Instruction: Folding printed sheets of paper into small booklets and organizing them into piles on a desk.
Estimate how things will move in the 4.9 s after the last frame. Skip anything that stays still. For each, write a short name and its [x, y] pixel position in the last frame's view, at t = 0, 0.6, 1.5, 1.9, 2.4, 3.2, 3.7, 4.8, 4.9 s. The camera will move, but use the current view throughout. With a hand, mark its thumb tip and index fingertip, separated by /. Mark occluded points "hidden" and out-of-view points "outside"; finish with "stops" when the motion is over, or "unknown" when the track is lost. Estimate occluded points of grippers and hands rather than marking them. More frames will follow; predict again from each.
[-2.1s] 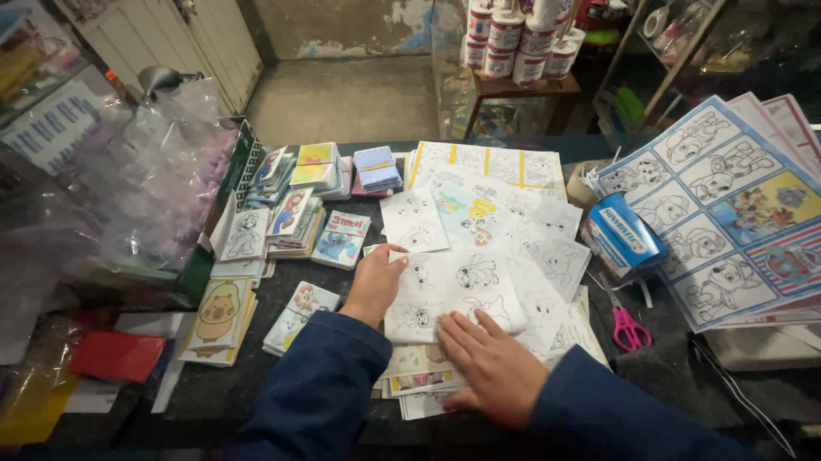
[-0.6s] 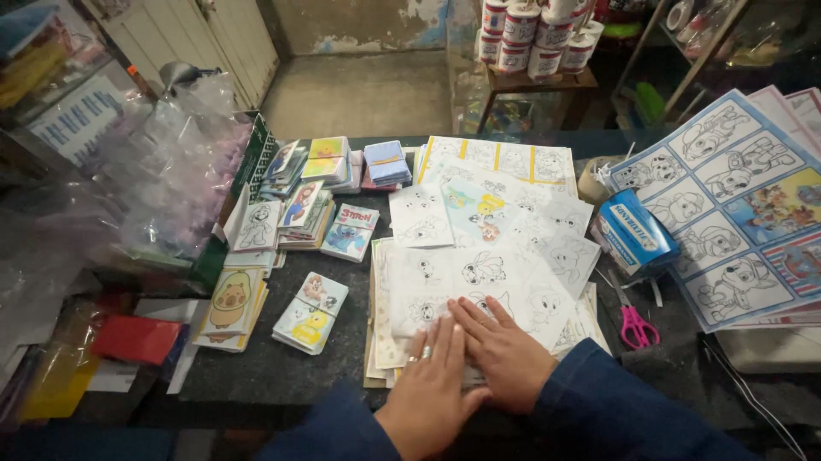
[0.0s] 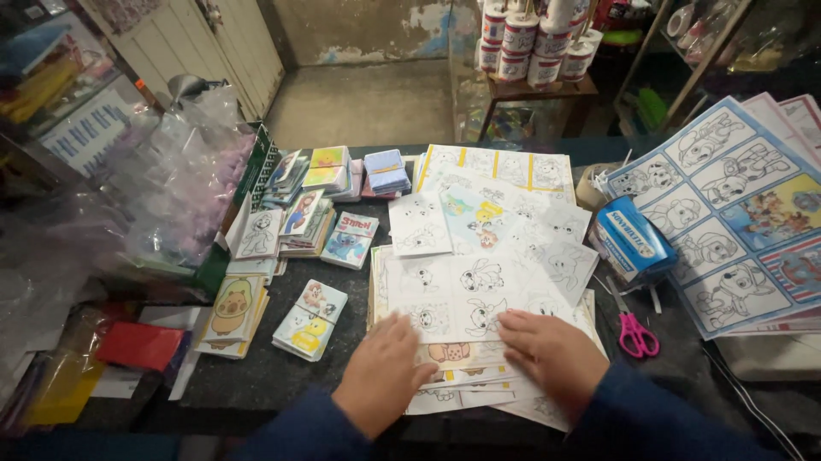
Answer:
Stitch coloring sheet with blue and pink cover: [454, 297] [470, 284] [490, 266] [491, 266] [490, 256] [502, 263] [470, 282] [485, 297] [486, 298]
left hand: [433, 370]/[413, 337] [455, 325]/[450, 326] [452, 288]/[451, 257] [451, 286]/[452, 271] [445, 289]/[446, 275] [460, 312]/[453, 285] [445, 296]/[441, 275] [444, 294]/[447, 288] [448, 295]/[452, 288]
right hand: [510, 356]/[502, 336] [523, 321]/[536, 257] [536, 291]/[528, 258] [536, 289]/[527, 267] [541, 292]/[535, 271] [466, 314]/[455, 259] [483, 289]/[477, 276] [499, 277]/[490, 279] [496, 280]/[488, 282]

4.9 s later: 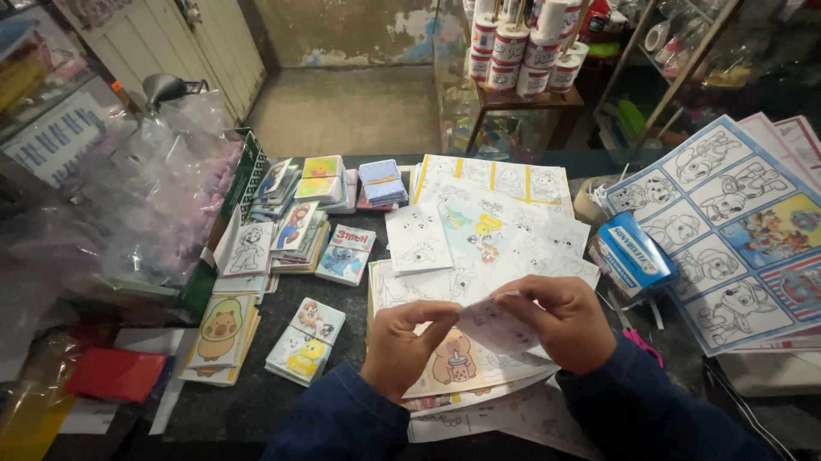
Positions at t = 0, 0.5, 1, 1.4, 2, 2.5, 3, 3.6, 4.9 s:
Stitch coloring sheet with blue and pink cover: [494, 323] [477, 324] [480, 339] [470, 344] [468, 346] [470, 354] [425, 338] [425, 355] [430, 362]
Stitch coloring sheet with line drawings: [573, 266] [573, 266] [573, 266] [573, 266] [573, 266] [573, 266] [573, 266] [565, 285] [529, 287]
coloring sheet with blank white back: [516, 266] [516, 266] [516, 266] [516, 266] [516, 266] [516, 266] [516, 266] [553, 341] hidden
left hand: [454, 320]/[457, 312] [441, 318]/[446, 310] [454, 403]/[464, 372] [452, 404]/[452, 389] [450, 402]/[457, 382] [452, 404]/[455, 394] [381, 390]/[396, 377] [384, 401]/[401, 381] [397, 404]/[401, 390]
right hand: [504, 304]/[495, 305] [506, 327]/[503, 316] [524, 351]/[517, 342] [492, 361]/[496, 363] [481, 311]/[475, 300] [531, 426]/[523, 419] [576, 320]/[592, 313] [559, 289]/[580, 248] [515, 390]/[515, 380]

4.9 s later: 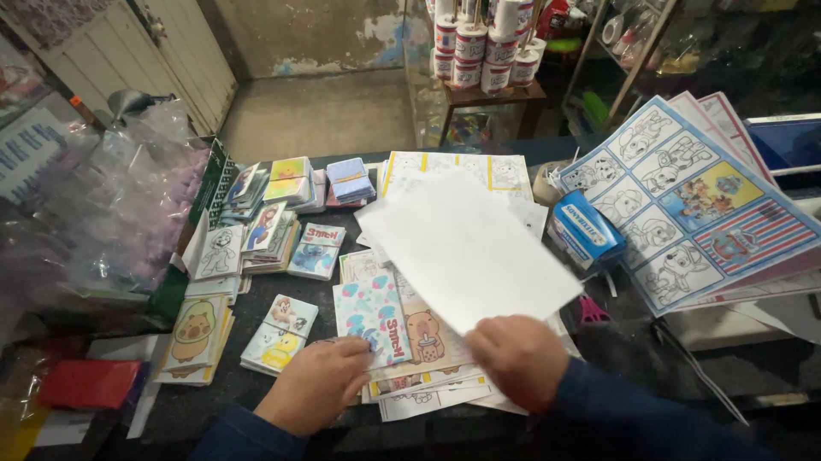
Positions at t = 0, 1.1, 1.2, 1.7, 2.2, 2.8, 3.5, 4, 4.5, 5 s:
Stitch coloring sheet with blue and pink cover: [371, 320] [355, 310] stops
Stitch coloring sheet with line drawings: [467, 254] [451, 287] [450, 288] [445, 296] [463, 346] [440, 295] [479, 295] [468, 281] [457, 273] [450, 272]
left hand: [367, 381]/[371, 368] [420, 373]/[426, 362] [431, 379]/[429, 362] [424, 365]/[426, 362] [381, 351]/[387, 356] [372, 332]/[386, 334] [402, 309]/[387, 273] [437, 281]/[440, 266] [433, 285]/[440, 272] [425, 283]/[433, 272]
right hand: [474, 357]/[473, 348] [486, 373]/[487, 358] [486, 371]/[485, 359] [490, 363]/[487, 351] [541, 335]/[529, 334] [498, 336]/[481, 317] [498, 317]/[502, 267] [474, 305]/[497, 237] [465, 293]/[494, 227] [459, 291]/[484, 234]

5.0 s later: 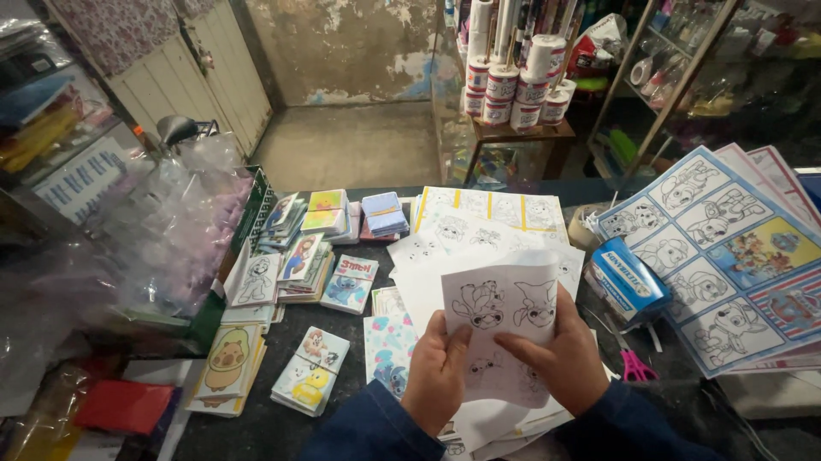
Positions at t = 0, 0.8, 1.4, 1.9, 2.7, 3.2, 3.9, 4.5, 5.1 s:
Stitch coloring sheet with line drawings: [500, 325] [493, 326] [483, 328] [480, 348] [480, 354] [480, 348] [499, 342] [510, 307] [506, 346]
left hand: [468, 331]/[475, 319] [458, 319]/[465, 306] [448, 309]/[448, 304] [450, 326]/[440, 320] [450, 327]/[442, 317] [450, 321]/[444, 315] [466, 316]/[475, 305] [491, 342]/[495, 324] [486, 345]/[495, 327]
right hand: [502, 341]/[528, 282] [524, 335]/[539, 288] [532, 352]/[530, 330] [520, 378]/[512, 353] [528, 351]/[516, 323] [580, 444]/[548, 412] [553, 368]/[539, 345] [574, 315]/[567, 321] [562, 355]/[552, 343]

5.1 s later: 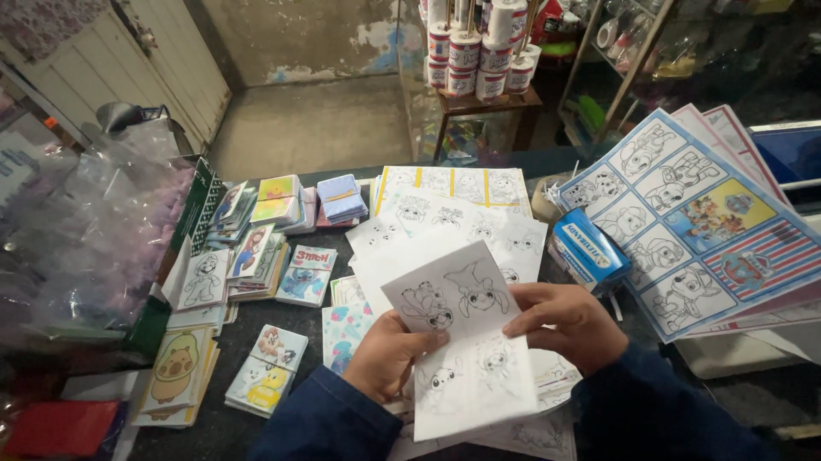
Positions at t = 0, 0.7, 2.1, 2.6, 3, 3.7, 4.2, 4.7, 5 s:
Stitch coloring sheet with line drawings: [463, 338] [462, 323] [451, 325] [455, 329] [462, 335] [457, 331] [466, 350] [458, 351] [446, 357]
left hand: [443, 338]/[453, 317] [417, 316]/[428, 297] [420, 326]/[415, 316] [422, 330]/[420, 320] [424, 331]/[424, 323] [426, 337]/[433, 329] [423, 332]/[430, 325] [415, 316]/[420, 314] [412, 320]/[412, 315]
right hand: [520, 343]/[509, 332] [508, 314]/[517, 319] [484, 330]/[486, 320] [486, 327]/[487, 321] [491, 327]/[492, 313] [480, 332]/[489, 315] [476, 347]/[472, 306] [479, 329]/[494, 329] [478, 358]/[467, 341]

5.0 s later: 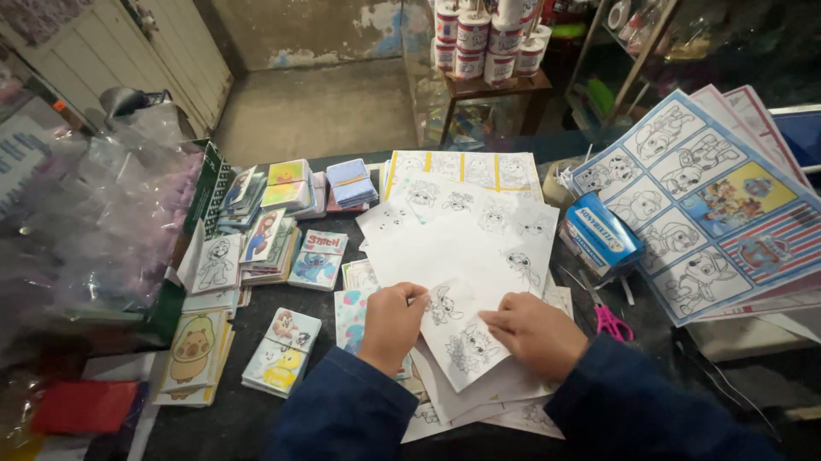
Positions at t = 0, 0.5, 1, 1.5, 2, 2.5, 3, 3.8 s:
Stitch coloring sheet with line drawings: [459, 333] [462, 335] [461, 333] [478, 342] [472, 311] [484, 318] [461, 341] [461, 343]
left hand: [426, 297]/[425, 292] [428, 297]/[425, 295] [428, 295]/[428, 294] [442, 299]/[446, 298] [444, 300]/[448, 299] [458, 322]/[465, 316] [455, 312]/[470, 306] [457, 316]/[471, 302]
right hand: [491, 334]/[480, 318] [494, 317]/[472, 301] [555, 364]/[532, 351] [522, 347]/[502, 330] [511, 310]/[513, 316] [510, 302]/[519, 311] [478, 319]/[489, 318] [478, 318]/[480, 315]

